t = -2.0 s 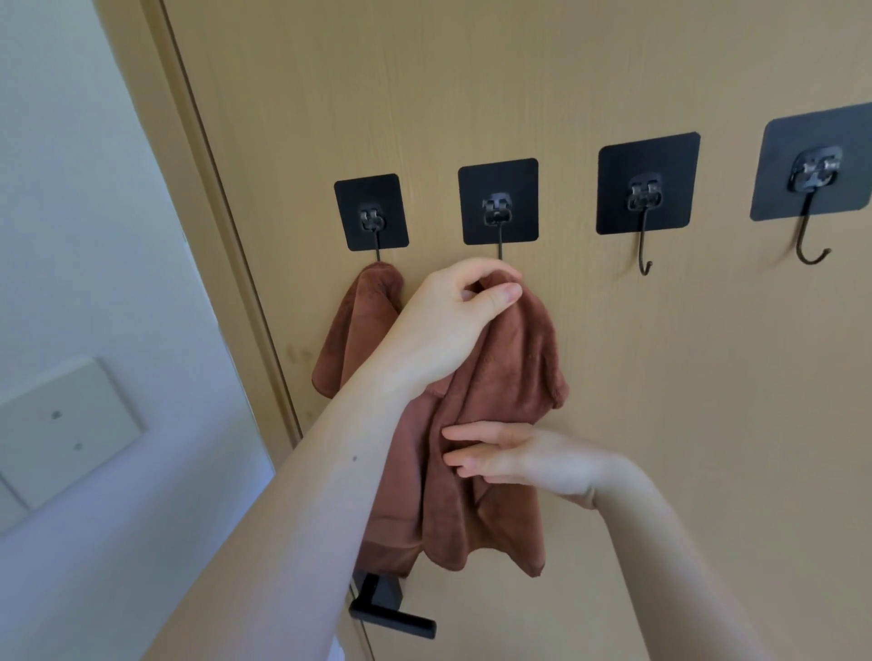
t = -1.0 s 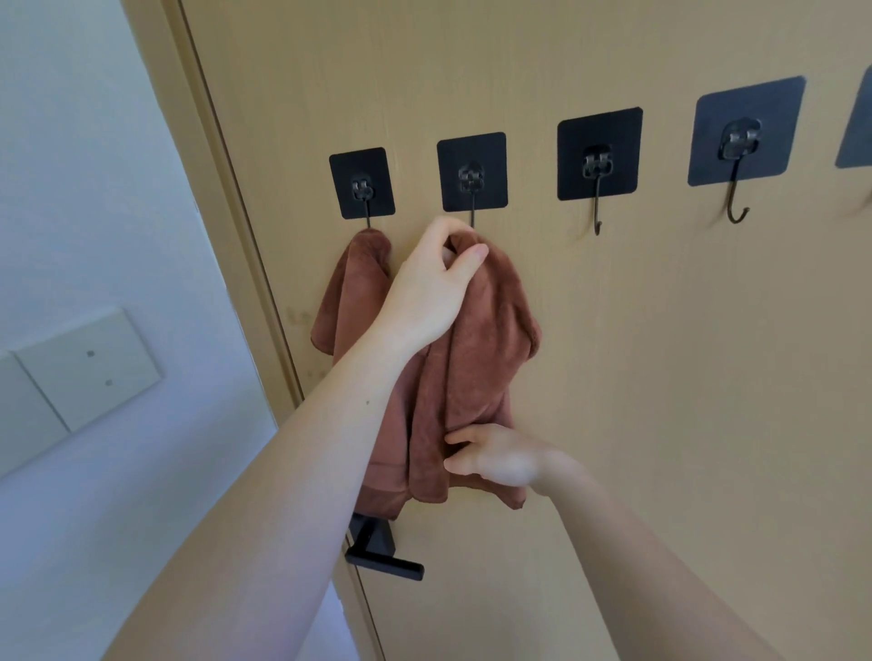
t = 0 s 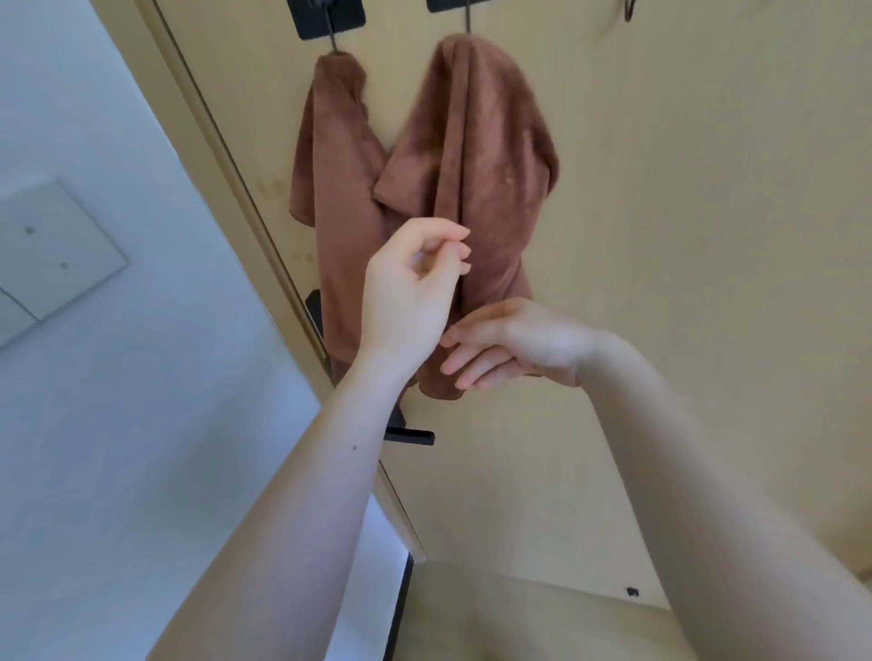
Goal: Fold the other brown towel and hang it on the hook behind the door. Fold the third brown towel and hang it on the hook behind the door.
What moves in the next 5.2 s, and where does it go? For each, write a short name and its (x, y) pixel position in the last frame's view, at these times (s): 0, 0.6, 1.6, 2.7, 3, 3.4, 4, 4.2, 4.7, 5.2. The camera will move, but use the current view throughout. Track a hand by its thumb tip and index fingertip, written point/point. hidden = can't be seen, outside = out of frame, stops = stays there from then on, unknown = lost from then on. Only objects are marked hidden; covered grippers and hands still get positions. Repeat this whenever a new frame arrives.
left hand: (445, 253)/(464, 239) (512, 400)/(535, 394) unknown
right hand: (454, 333)/(443, 345) (571, 456)/(563, 457) unknown

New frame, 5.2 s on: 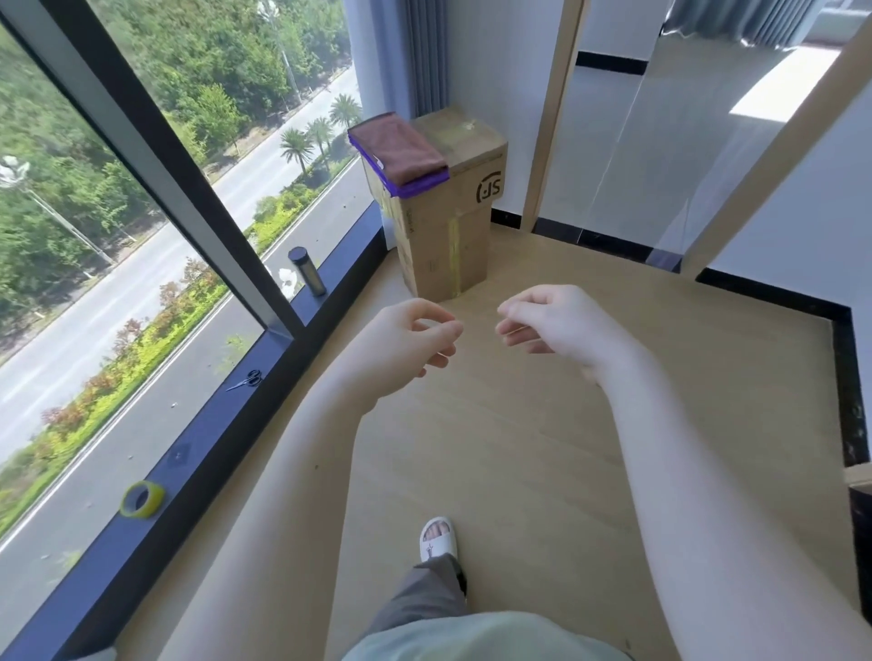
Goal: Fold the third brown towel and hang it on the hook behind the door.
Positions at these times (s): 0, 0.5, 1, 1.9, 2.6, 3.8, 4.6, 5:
left hand: (459, 319)/(459, 322) (430, 244)/(431, 250) (439, 162)/(440, 166) (448, 101)/(449, 107) (391, 66)/(391, 73) (385, 99)/(382, 110) (354, 123)/(339, 128) (356, 124)/(346, 121)
right hand: (507, 304)/(500, 316) (478, 235)/(470, 248) (475, 157)/(467, 167) (463, 99)/(460, 109) (403, 64)/(401, 72) (402, 79)/(402, 89) (388, 111)/(396, 114) (384, 111)/(378, 115)

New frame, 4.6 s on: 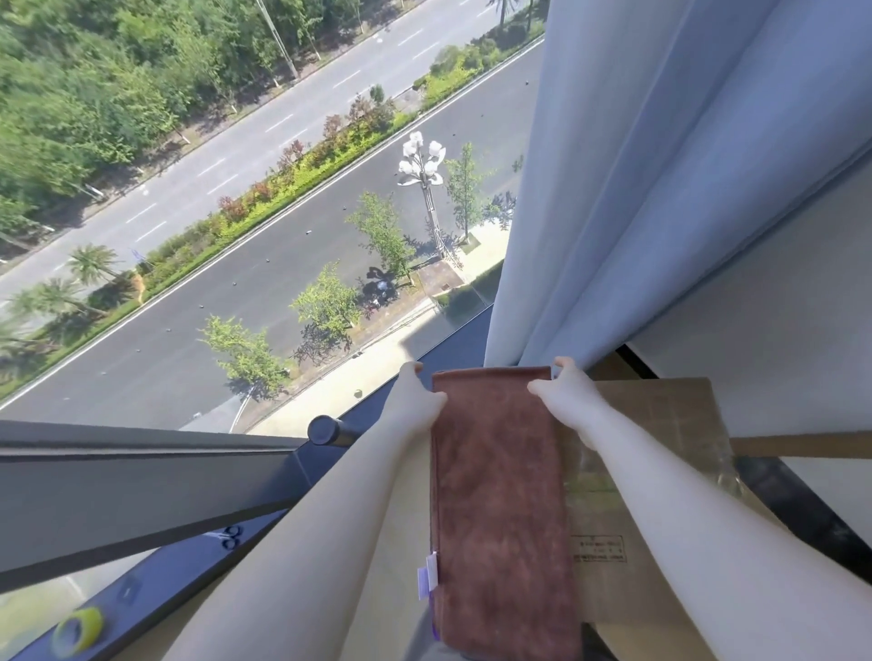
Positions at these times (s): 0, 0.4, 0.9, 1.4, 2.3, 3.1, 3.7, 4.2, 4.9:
brown towel: (501, 511) (504, 509) (500, 523) (504, 550) outside hidden hidden hidden hidden
left hand: (442, 395)/(420, 363) (448, 392)/(441, 348) (446, 401)/(461, 366) (444, 443)/(451, 435) (377, 619)/(353, 555) unknown
right hand: (533, 386)/(556, 361) (521, 389)/(507, 378) (502, 392)/(491, 391) (530, 414)/(515, 408) (571, 516)/(542, 516) outside unknown

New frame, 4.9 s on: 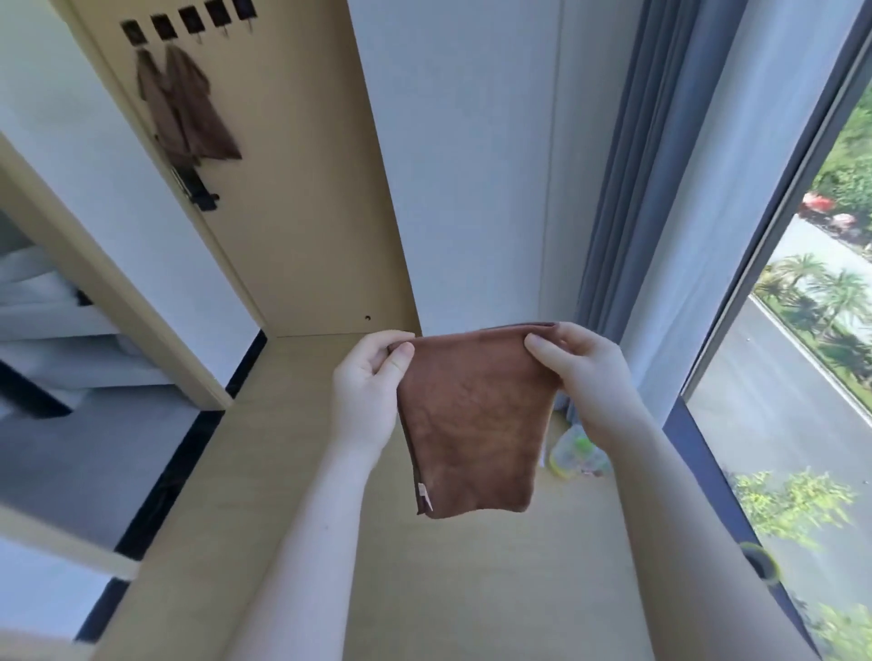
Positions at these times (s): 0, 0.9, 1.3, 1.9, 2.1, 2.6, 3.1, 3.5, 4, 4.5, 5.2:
brown towel: (476, 420) (338, 269) (297, 260) (281, 203) (282, 190) (271, 189) (235, 169) (221, 167) (233, 150) (241, 119) (227, 107)
left hand: (406, 347)/(416, 337) (294, 224)/(298, 214) (254, 212)/(259, 204) (236, 179)/(243, 169) (238, 171)/(246, 163) (228, 175)/(237, 163) (200, 156)/(205, 147) (188, 151)/(193, 142) (212, 128)/(215, 128) (233, 102)/(234, 101) (225, 89)/(224, 83)
right hand: (531, 338)/(523, 336) (377, 223)/(373, 219) (330, 210)/(326, 206) (296, 167)/(295, 166) (295, 158)/(294, 157) (278, 158)/(278, 157) (246, 143)/(246, 142) (229, 139)/(230, 138) (229, 123)/(229, 123) (236, 97)/(235, 95) (225, 78)/(222, 77)

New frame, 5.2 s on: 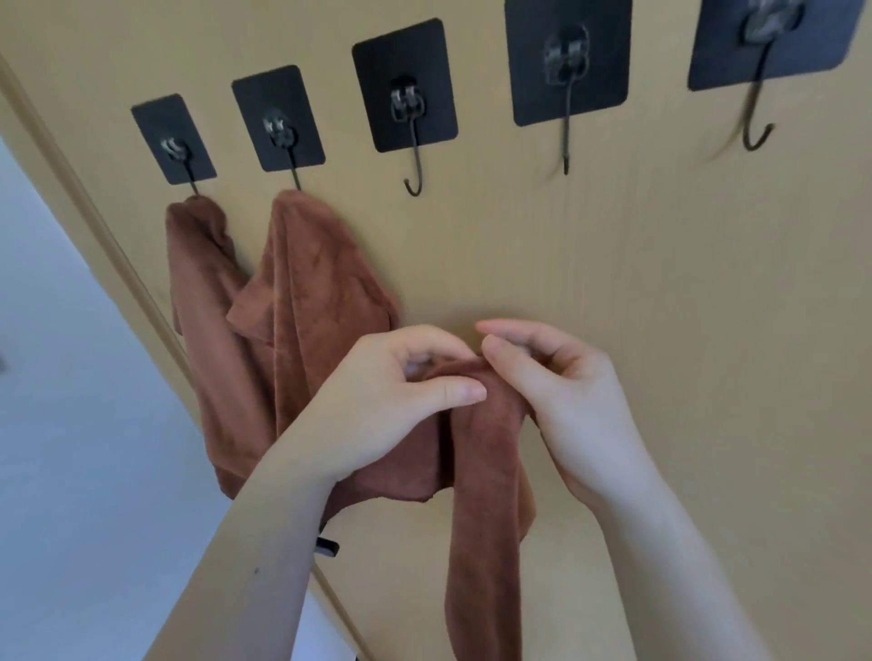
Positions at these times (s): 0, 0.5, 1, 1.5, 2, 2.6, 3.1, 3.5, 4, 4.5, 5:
brown towel: (484, 504) (419, 361) (417, 314) (440, 345) (445, 375) (451, 410) (445, 396) (454, 398) (460, 360) (466, 360) (448, 364)
left hand: (476, 390)/(481, 368) (395, 204)/(390, 196) (370, 128)/(375, 109) (392, 185)/(420, 167) (424, 200)/(447, 178) (435, 201)/(444, 193) (430, 198)/(443, 192) (427, 203)/(440, 182) (424, 206)/(440, 179) (423, 206)/(441, 184) (412, 245)/(414, 165)
right hand: (489, 343)/(478, 336) (468, 214)/(457, 233) (449, 121)/(439, 122) (451, 178)/(453, 188) (452, 243)/(432, 215) (426, 237)/(407, 250) (391, 261)/(367, 254) (407, 310)/(391, 307) (427, 382)/(410, 375) (446, 455)/(431, 446) (433, 462)/(427, 453)

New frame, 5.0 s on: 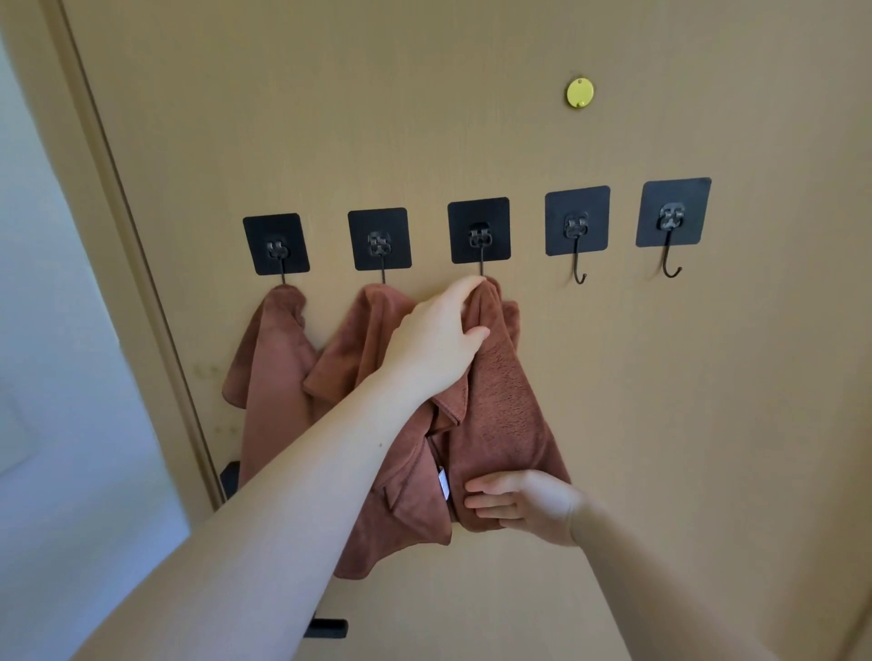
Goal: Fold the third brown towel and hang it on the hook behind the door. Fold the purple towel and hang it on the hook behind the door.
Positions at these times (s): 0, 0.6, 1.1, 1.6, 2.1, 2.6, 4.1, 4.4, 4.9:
left hand: (485, 324)/(482, 273) (487, 391)/(492, 390) (680, 598)/(701, 617) outside unknown
right hand: (482, 494)/(462, 493) (500, 524)/(483, 510) (728, 660)/(706, 644) outside unknown

